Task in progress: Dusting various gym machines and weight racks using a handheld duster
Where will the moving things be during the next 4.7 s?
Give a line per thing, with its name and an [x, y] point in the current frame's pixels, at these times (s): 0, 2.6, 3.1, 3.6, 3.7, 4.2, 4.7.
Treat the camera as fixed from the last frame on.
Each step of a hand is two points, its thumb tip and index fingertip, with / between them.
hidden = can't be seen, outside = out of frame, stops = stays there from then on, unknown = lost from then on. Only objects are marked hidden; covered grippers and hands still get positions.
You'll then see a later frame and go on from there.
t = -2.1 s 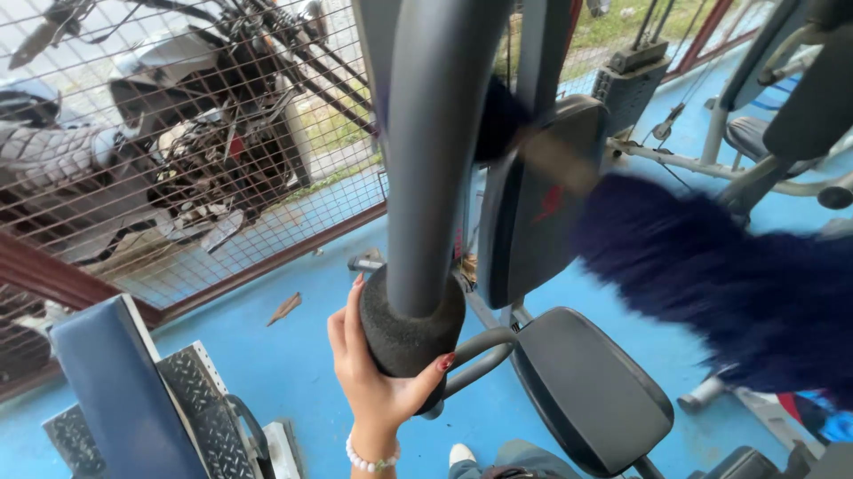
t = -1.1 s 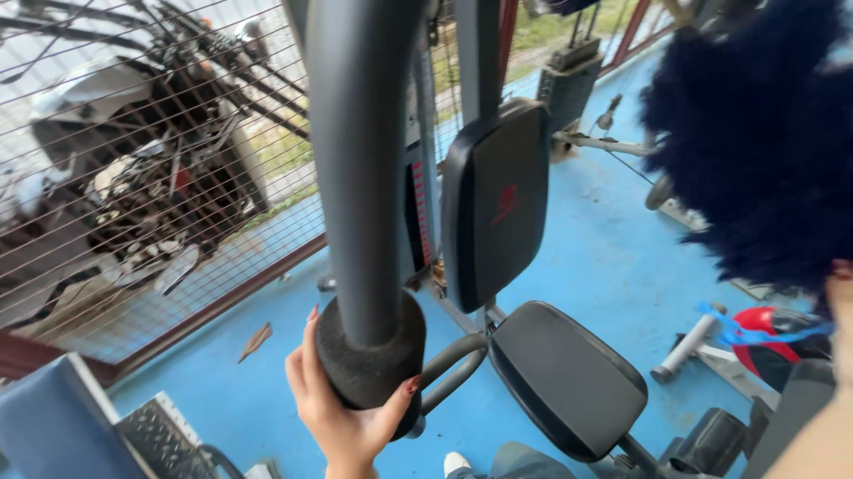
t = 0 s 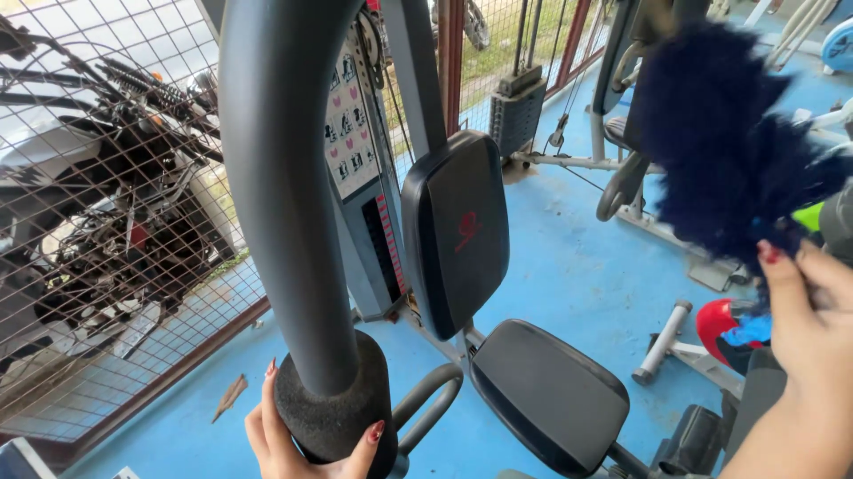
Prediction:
dark blue feather duster: [713, 113] [778, 98] [717, 129] [676, 150] [664, 155] [636, 215] [654, 194]
right hand: [786, 246]/[781, 245] [804, 151]/[802, 138] unknown

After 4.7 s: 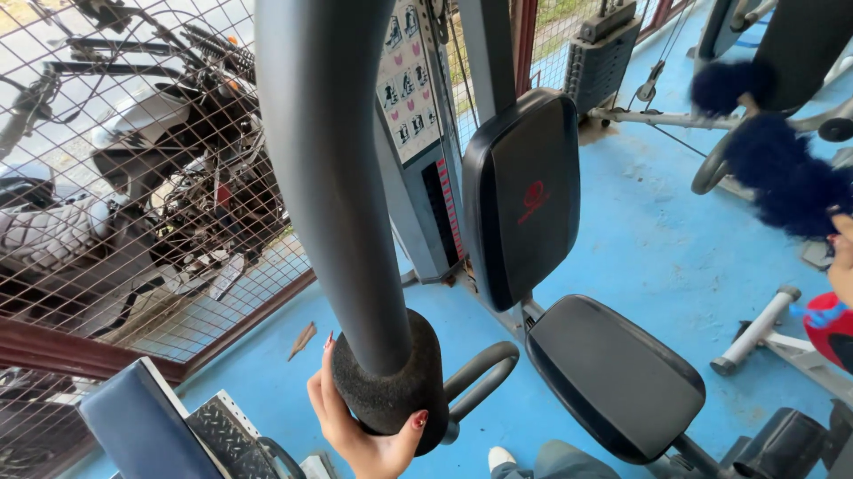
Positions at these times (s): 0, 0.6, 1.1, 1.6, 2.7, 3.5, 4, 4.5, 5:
dark blue feather duster: [773, 157] [779, 167] [767, 194] [826, 166] [814, 158] [768, 318] outside outside outside
right hand: [829, 240]/[821, 217] [831, 250]/[830, 231] [831, 272]/[824, 251] outside [846, 270]/[848, 245] [850, 390]/[845, 372] outside outside outside

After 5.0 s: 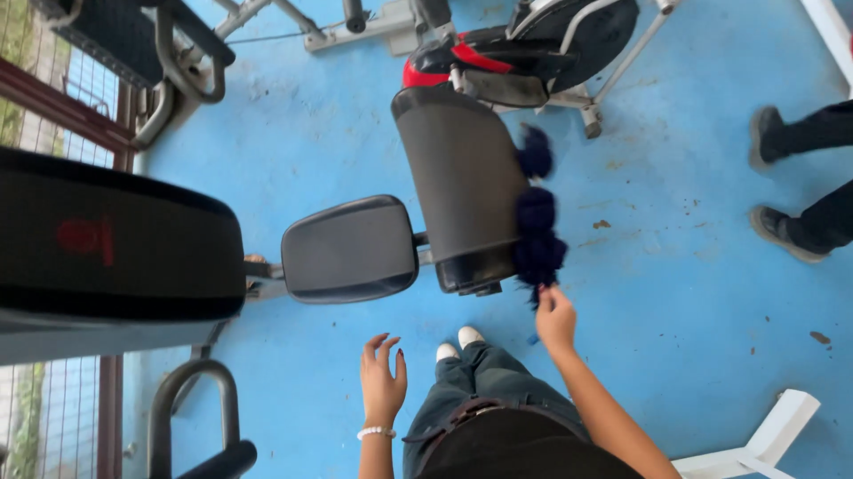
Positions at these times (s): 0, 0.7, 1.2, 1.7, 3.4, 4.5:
dark blue feather duster: [537, 220] [495, 199] [491, 229] [559, 235] outside outside
left hand: [400, 353]/[396, 339] [380, 367]/[384, 357] [407, 359]/[412, 348] [472, 286]/[448, 277] [544, 251]/[541, 272] [681, 209]/[671, 218]
right hand: [541, 293]/[540, 285] [545, 291]/[549, 270] [546, 315]/[549, 292] [630, 298]/[623, 279] outside outside

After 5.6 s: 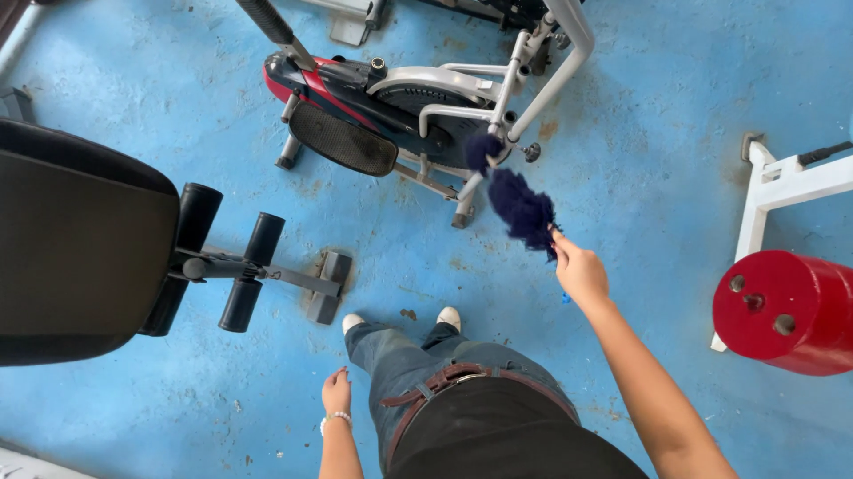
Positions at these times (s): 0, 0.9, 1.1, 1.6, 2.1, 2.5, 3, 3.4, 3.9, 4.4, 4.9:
dark blue feather duster: [513, 200] [490, 189] [483, 175] [486, 173] [461, 151] [483, 122] [459, 117] [426, 109] [408, 111] [405, 95] [330, 138]
left hand: [342, 375]/[347, 369] [343, 388]/[343, 384] [345, 387]/[346, 383] [350, 378]/[351, 375] [347, 378]/[350, 376] [314, 330]/[322, 341] [269, 231]/[273, 230] [266, 265]/[275, 269] [253, 243]/[262, 242] [250, 254]/[259, 254] [246, 268]/[255, 267]
right hand: [562, 250]/[556, 232] [501, 240]/[505, 224] [504, 237]/[506, 223] [507, 218]/[507, 207] [487, 199]/[489, 189] [489, 178]/[493, 167] [456, 175]/[468, 170] [433, 163]/[442, 154] [424, 157]/[431, 151] [407, 147]/[412, 138] [369, 135]/[370, 137]

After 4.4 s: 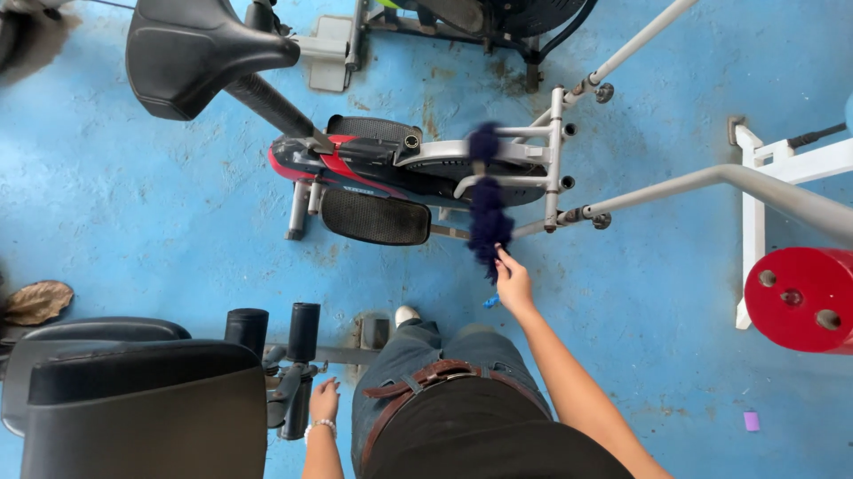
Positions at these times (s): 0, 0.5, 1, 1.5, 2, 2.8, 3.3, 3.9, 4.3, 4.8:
dark blue feather duster: [486, 202] [417, 263] [422, 195] [431, 173] [373, 219] [370, 170] [359, 214] [362, 169] [337, 155] [282, 85]
left hand: [330, 384]/[335, 377] [330, 400]/[335, 392] [321, 405]/[327, 399] [325, 397]/[329, 392] [341, 402]/[345, 396] [377, 383]/[378, 376] [383, 386]/[382, 381] [390, 378]/[391, 371] [367, 373]/[365, 366] [399, 384]/[399, 374]
right hand: [501, 260]/[500, 245] [465, 258]/[457, 253] [466, 228]/[460, 220] [467, 214]/[466, 202] [431, 233]/[427, 224] [407, 201]/[403, 195] [413, 213]/[402, 214] [428, 165]/[417, 169] [400, 140]/[373, 147] [367, 79]/[331, 82]

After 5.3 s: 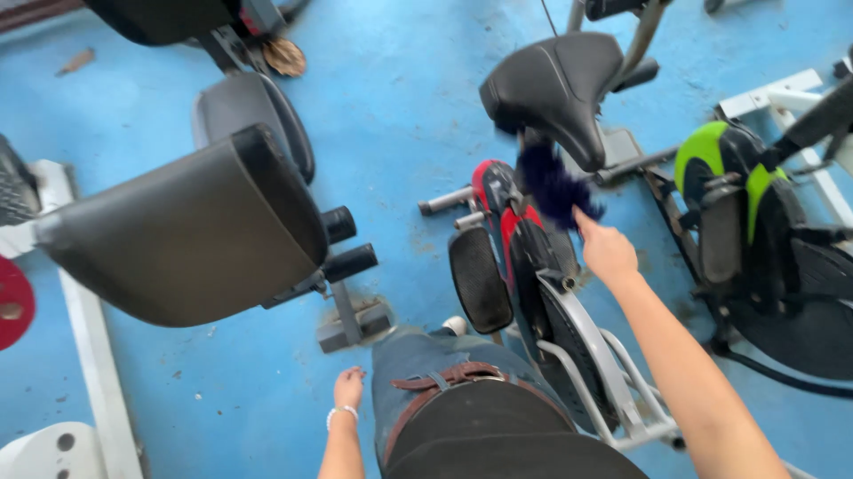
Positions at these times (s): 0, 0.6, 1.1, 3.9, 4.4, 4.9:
dark blue feather duster: [544, 173] [528, 192] [546, 166] [546, 182] [557, 178] [557, 173]
right hand: [587, 227]/[572, 201] [581, 250]/[561, 225] [576, 237]/[567, 214] [600, 247]/[592, 228] [604, 245]/[598, 226] [607, 238]/[593, 210]

